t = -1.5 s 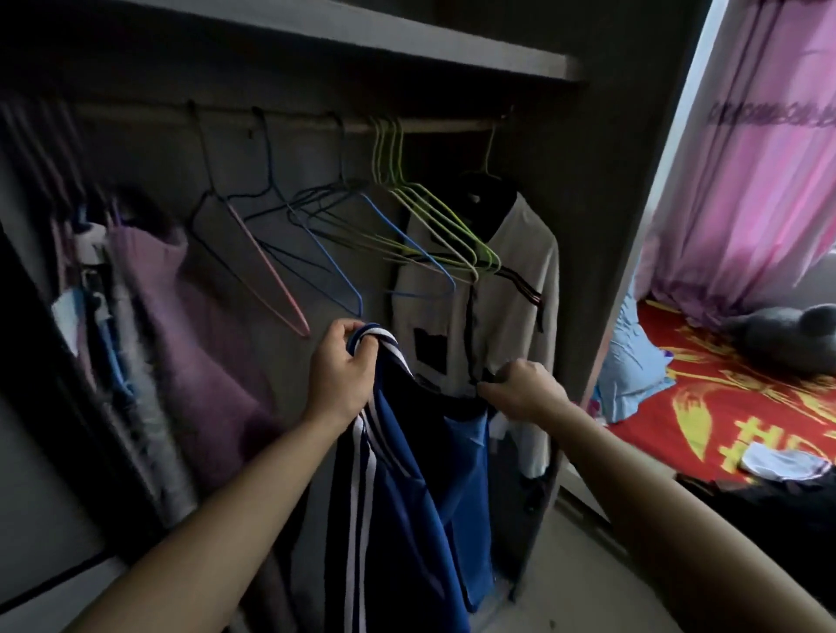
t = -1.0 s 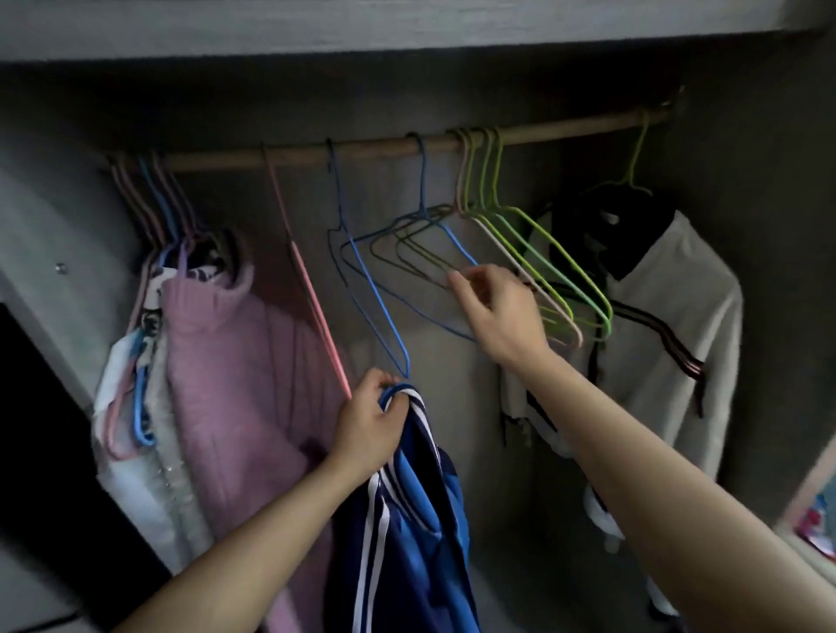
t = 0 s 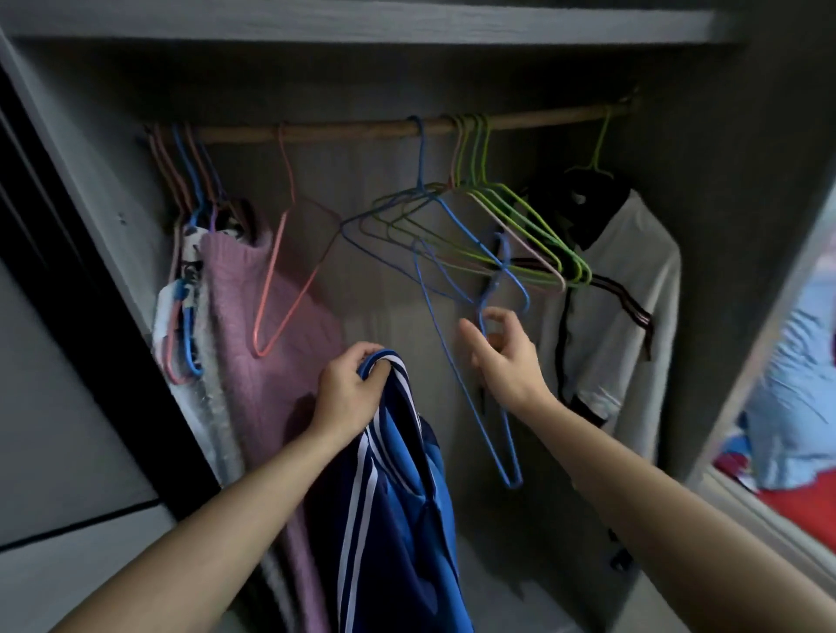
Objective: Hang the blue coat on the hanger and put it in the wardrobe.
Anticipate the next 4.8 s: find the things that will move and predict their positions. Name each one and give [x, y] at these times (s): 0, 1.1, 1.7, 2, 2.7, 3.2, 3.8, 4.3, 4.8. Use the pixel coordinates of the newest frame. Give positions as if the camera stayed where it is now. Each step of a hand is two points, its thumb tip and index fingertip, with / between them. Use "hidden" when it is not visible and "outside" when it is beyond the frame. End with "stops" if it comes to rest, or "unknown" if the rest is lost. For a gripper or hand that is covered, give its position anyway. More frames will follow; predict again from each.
blue jacket with white stripes: [396, 509] outside outside outside outside outside outside outside outside
blue wire hanger: [470, 352] [601, 499] [759, 542] outside outside outside outside [792, 577] [823, 502]
left hand: [385, 361]/[392, 355] [446, 526]/[447, 511] [564, 485]/[574, 481] [616, 491]/[597, 473] [573, 481]/[562, 496] [626, 534]/[635, 537] [709, 519]/[680, 490] [698, 526]/[651, 493] [664, 463]/[662, 449]
right hand: [462, 324]/[474, 322] [640, 537]/[659, 571] [815, 616]/outside outside outside [719, 596]/[676, 613] outside outside outside/[707, 629]

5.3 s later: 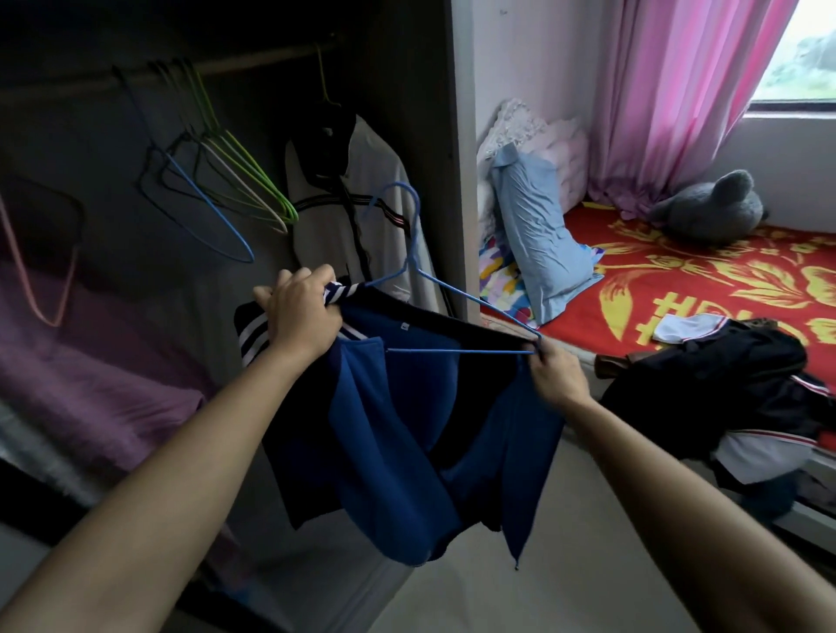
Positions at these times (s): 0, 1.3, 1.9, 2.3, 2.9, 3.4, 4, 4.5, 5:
blue jacket with white stripes: [405, 424] [441, 419] [405, 400] [395, 383] [397, 275] [351, 207] [341, 227] [319, 245] [295, 261]
blue wire hanger: [411, 307] [418, 252] [383, 215] [359, 195] [351, 129] [301, 68] [288, 100] [257, 100] hidden
green wire hanger: [242, 170] [242, 170] [242, 170] [242, 170] [242, 170] [258, 181] [258, 197] [198, 149] hidden
bunch of empty blue, pink and green hangers: [209, 189] [209, 189] [209, 189] [209, 189] [209, 189] [226, 201] [225, 213] [204, 198] [204, 198]
left hand: [319, 307]/[326, 297] [358, 269]/[347, 327] [340, 255]/[340, 249] [355, 234]/[356, 239] [335, 170]/[335, 161] [241, 126]/[212, 61] [239, 130]/[214, 68] [253, 156]/[233, 119] [415, 408]/[410, 366]
right hand: [529, 347]/[525, 353] [483, 264]/[489, 254] [462, 233]/[473, 232] [458, 211]/[463, 199] [403, 143]/[407, 144] [342, 86]/[343, 84] [320, 129]/[330, 128] [352, 187]/[368, 167] [523, 474]/[558, 439]

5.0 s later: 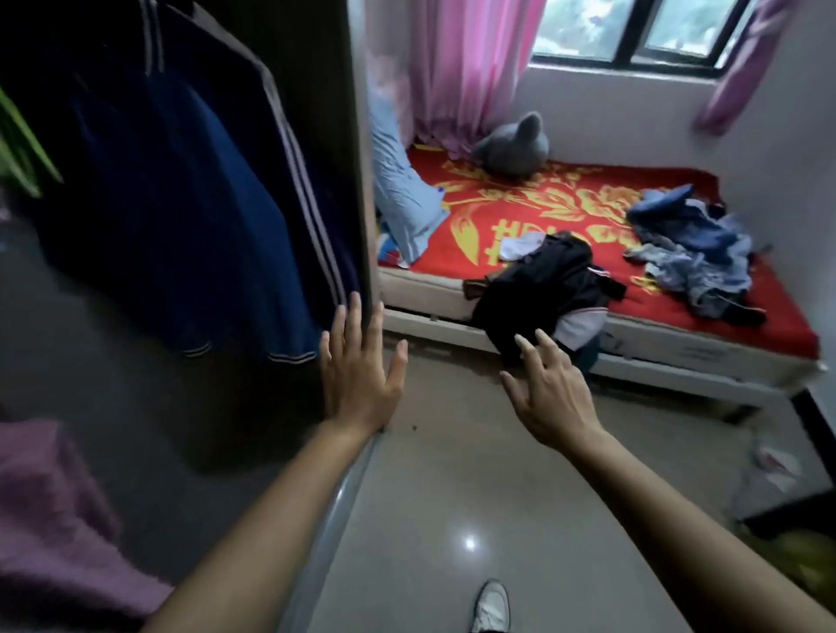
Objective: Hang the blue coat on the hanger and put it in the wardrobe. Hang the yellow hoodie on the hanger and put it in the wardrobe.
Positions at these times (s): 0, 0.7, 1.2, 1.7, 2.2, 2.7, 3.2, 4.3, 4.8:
yellow hoodie: hidden outside outside outside outside outside outside outside [668, 430]
left hand: [403, 345]/[380, 305] outside outside outside outside outside outside outside [608, 406]/[534, 385]
right hand: [505, 378]/[522, 341] outside outside outside outside outside outside unknown

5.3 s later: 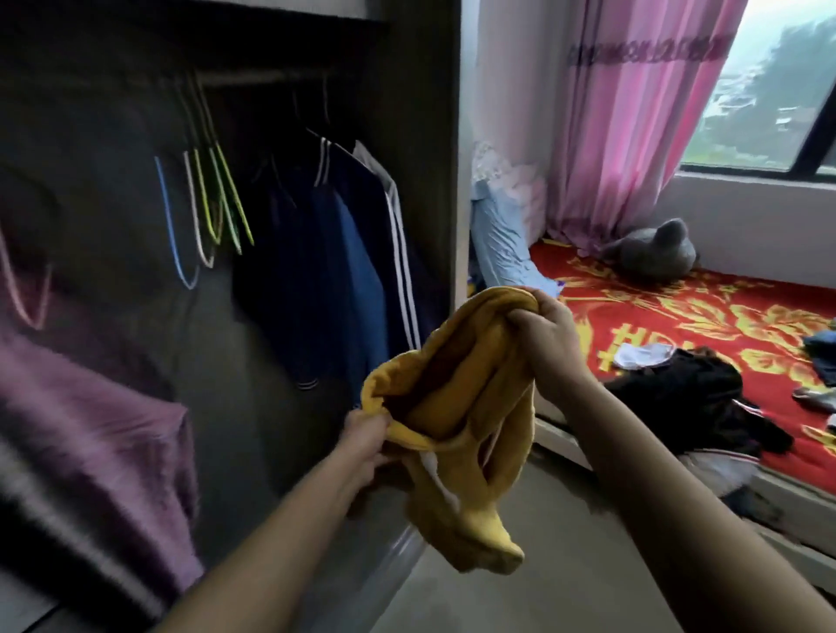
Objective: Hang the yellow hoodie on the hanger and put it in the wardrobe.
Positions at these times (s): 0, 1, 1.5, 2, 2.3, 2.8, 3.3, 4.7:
yellow hoodie: [460, 418] [234, 390] [231, 378] [305, 385] [321, 393] [306, 383] [314, 362] [337, 354]
green wire hanger: [229, 189] [223, 142] [217, 132] [352, 279] [373, 294] [385, 327] [340, 309] [408, 251]
left hand: [388, 417]/[398, 413] [160, 308]/[173, 316] [171, 301]/[182, 310] [254, 310]/[259, 324] [269, 310]/[271, 324] [260, 294]/[263, 305] [281, 271]/[285, 282] [332, 265]/[329, 275]
right hand: [510, 320]/[497, 296] [232, 178]/[240, 195] [273, 178]/[263, 189] [370, 289]/[369, 291] [395, 321]/[407, 337] [396, 343]/[391, 352] [338, 312]/[340, 335] [405, 236]/[409, 274]

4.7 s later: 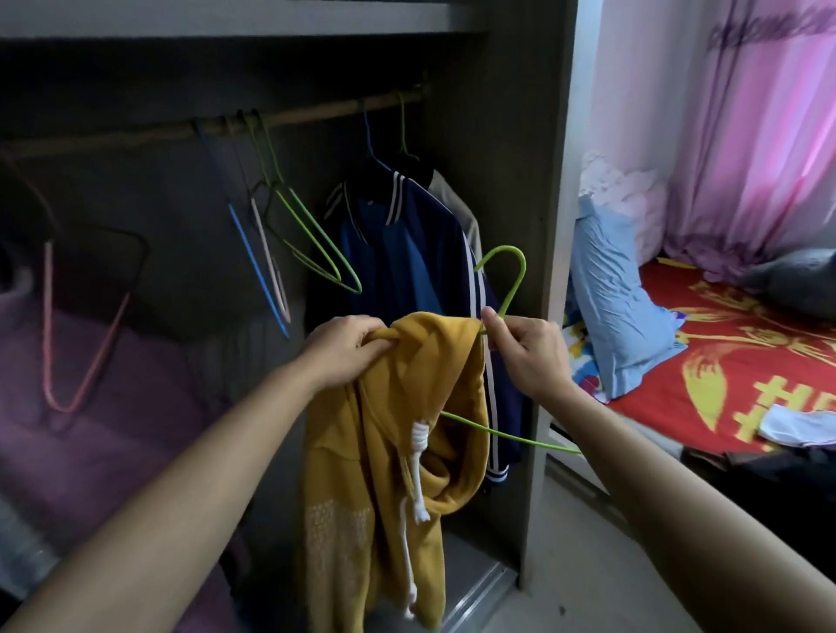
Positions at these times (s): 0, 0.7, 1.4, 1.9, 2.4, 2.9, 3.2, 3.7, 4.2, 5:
yellow hoodie: [392, 450] [400, 427] [395, 460] [395, 466] [393, 441] [403, 469] [400, 472] [435, 460] [446, 484] [447, 462]
green wire hanger: [483, 365] [438, 293] [388, 319] [379, 342] [400, 338] [372, 332] [396, 340] [410, 364] [404, 373] [439, 388]
left hand: [394, 337]/[391, 346] [368, 306]/[371, 320] [349, 331]/[319, 368] [354, 339]/[328, 379] [380, 342]/[346, 365] [353, 341]/[325, 383] [378, 359]/[347, 382] [401, 340]/[398, 361] [430, 365]/[410, 388] [439, 395]/[432, 370]
right hand: [488, 307]/[491, 352] [483, 389]/[555, 388] [530, 340]/[523, 353] [514, 337]/[516, 342] [522, 319]/[522, 331] [532, 327]/[539, 342] [542, 335]/[546, 344] [522, 356]/[535, 350] [594, 362]/[591, 361] [500, 324]/[495, 350]

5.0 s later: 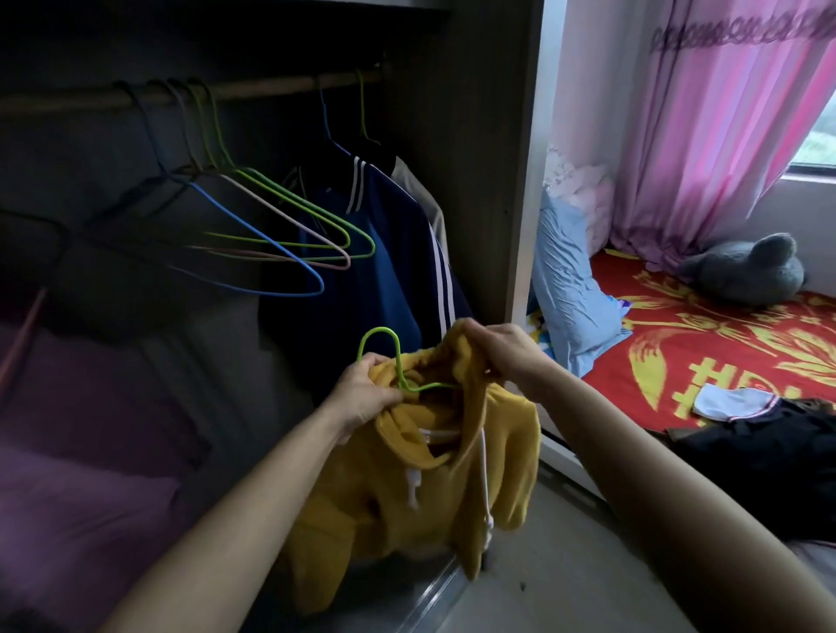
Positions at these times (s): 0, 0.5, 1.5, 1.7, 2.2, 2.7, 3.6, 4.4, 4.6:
yellow hoodie: [418, 463] [423, 474] [449, 444] [434, 448] [426, 460] [433, 446] [371, 372] [324, 274] [325, 281]
green wire hanger: [408, 386] [424, 362] [405, 338] [430, 354] [420, 328] [408, 318] [336, 222] [283, 137] [285, 143]
bunch of empty blue, pink and green hangers: [229, 224] [229, 224] [229, 224] [229, 224] [229, 224] [229, 224] [226, 250] [179, 262] [193, 265]
left hand: [409, 394]/[400, 368] [397, 356]/[397, 339] [344, 363]/[335, 357] [353, 347]/[356, 353] [346, 338]/[355, 339] [299, 309]/[315, 308] [268, 201]/[258, 173] [203, 176]/[173, 76] [208, 176]/[170, 76]
right hand: [469, 319]/[464, 345] [431, 390]/[424, 356] [420, 335]/[413, 334] [438, 356]/[440, 362] [432, 322]/[429, 324] [425, 308]/[426, 311] [363, 229]/[357, 235] [297, 162]/[287, 146] [296, 158]/[287, 150]

